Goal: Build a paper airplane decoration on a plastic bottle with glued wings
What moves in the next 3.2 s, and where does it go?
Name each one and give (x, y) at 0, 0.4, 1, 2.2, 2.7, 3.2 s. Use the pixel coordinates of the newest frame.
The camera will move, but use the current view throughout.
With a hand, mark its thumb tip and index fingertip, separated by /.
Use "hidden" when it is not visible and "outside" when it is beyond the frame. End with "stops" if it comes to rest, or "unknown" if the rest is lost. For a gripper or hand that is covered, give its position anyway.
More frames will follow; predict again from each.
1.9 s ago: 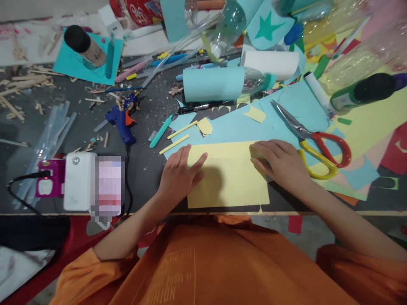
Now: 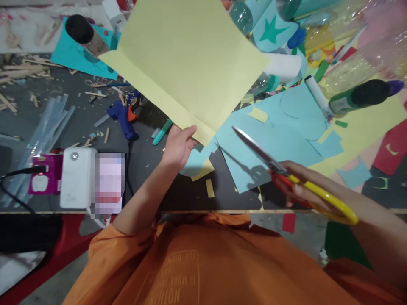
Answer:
large yellow paper sheet: (188, 59) (188, 62) (197, 60) (205, 63) (211, 68) (225, 71)
scissors with red and yellow handles: hidden (273, 175) (266, 169) (261, 170) (258, 170) (254, 169)
left hand: (196, 126)/(197, 110) (192, 124)/(192, 111) (196, 125)/(197, 113) (195, 121)/(198, 125) (206, 129)/(199, 122) (208, 133)/(196, 112)

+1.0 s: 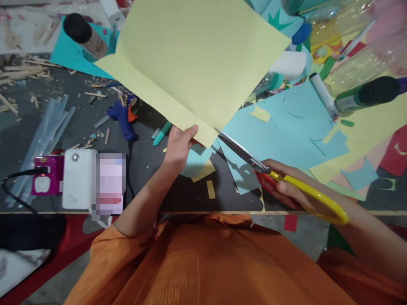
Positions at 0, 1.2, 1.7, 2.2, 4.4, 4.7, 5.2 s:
large yellow paper sheet: (197, 59) (206, 62) (212, 68) (226, 71) (224, 96) (225, 97) (228, 107)
scissors with red and yellow handles: (268, 172) (263, 173) (260, 172) (256, 172) (253, 175) stops
left hand: (197, 126)/(197, 113) (196, 122)/(199, 126) (207, 131)/(200, 122) (209, 134)/(197, 113) (214, 133)/(200, 111) (213, 134)/(200, 109) (204, 127)/(191, 106)

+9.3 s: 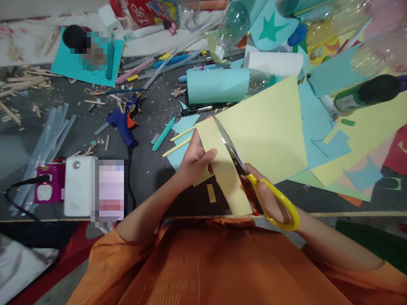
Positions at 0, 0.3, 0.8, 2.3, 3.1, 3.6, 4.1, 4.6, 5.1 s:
large yellow paper sheet: (266, 134) (264, 134) (268, 142) (311, 187) stops
yellow paper strip: (224, 168) (224, 170) (221, 161) (195, 142) (204, 146) (204, 140) (222, 136) (217, 142) (223, 123)
scissors with red and yellow handles: (247, 175) (247, 175) (249, 176) (268, 153) (268, 154) (277, 151) stops
left hand: (223, 148)/(214, 120) (222, 148)/(212, 120) (221, 148)/(216, 128) (193, 129)/(194, 143) (206, 130)/(205, 139) (201, 111)/(210, 117) (224, 132)/(224, 144) (220, 147)/(222, 144) (217, 128)/(208, 126)
right hand: (255, 183)/(230, 179) (249, 184)/(232, 177) (249, 182)/(236, 180) (278, 164)/(273, 150) (272, 142)/(269, 139) (209, 163)/(204, 166) (218, 140)/(226, 145) (226, 132)/(226, 133) (235, 122)/(240, 131)

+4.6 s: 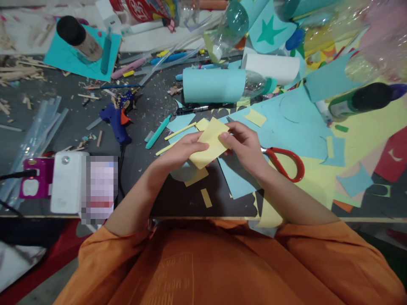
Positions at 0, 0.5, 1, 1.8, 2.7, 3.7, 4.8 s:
yellow paper strip: (211, 142) (217, 124) (211, 126) (208, 126) (206, 125) (206, 124) (216, 118)
left hand: (214, 148)/(216, 145) (210, 128)/(202, 126) (204, 121)/(198, 123) (202, 117)/(193, 123) (199, 115)/(193, 122) (202, 118)/(191, 123) (200, 118)/(190, 128)
right hand: (219, 133)/(220, 134) (228, 123)/(235, 133) (221, 130)/(224, 132) (224, 126)/(229, 139) (223, 125)/(227, 136) (223, 126)/(227, 134) (239, 116)/(237, 123)

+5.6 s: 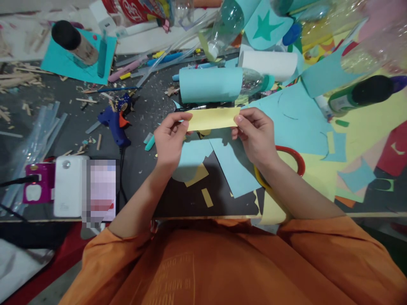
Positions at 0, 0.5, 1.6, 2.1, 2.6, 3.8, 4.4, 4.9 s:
yellow paper strip: (213, 119) (216, 120) (208, 115) (214, 113) (214, 117) (213, 112) (212, 111) (226, 112)
left hand: (192, 117)/(189, 120) (201, 125)/(191, 113) (215, 143)/(213, 143) (214, 136)/(205, 143) (211, 135)/(204, 143) (211, 137)/(201, 142) (210, 134)/(202, 141) (208, 134)/(207, 130)
right hand: (235, 115)/(236, 119) (237, 110)/(238, 118) (209, 145)/(216, 145) (212, 140)/(219, 144) (221, 129)/(223, 137) (217, 134)/(221, 135) (220, 132)/(221, 132) (214, 137)/(219, 129)

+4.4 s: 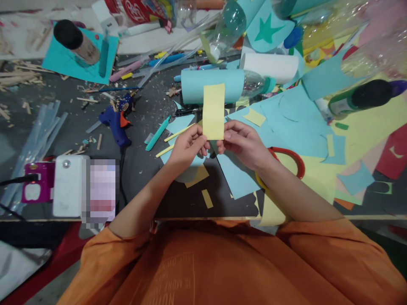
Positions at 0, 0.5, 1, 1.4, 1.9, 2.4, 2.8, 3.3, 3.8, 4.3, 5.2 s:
yellow paper strip: (214, 113) (227, 114) (219, 128) (216, 132) (214, 133) (212, 138) (212, 142) (212, 141) (215, 142) (206, 148) (210, 139)
left hand: (211, 135)/(203, 142) (210, 135)/(208, 131) (216, 140)/(215, 145) (213, 143)/(215, 134) (212, 140)/(214, 133) (212, 141)/(214, 140) (213, 143)/(213, 146) (214, 142)/(214, 145) (211, 148)/(201, 128) (206, 146)/(202, 133) (206, 151)/(211, 138)
right hand: (221, 133)/(222, 134) (215, 139)/(220, 130) (219, 130)/(236, 129) (215, 140)/(220, 129) (217, 139)/(215, 135) (219, 139)/(215, 141) (218, 142)/(210, 146) (222, 142)/(216, 145) (215, 142)/(210, 133) (212, 159)/(197, 150) (228, 135)/(222, 123)

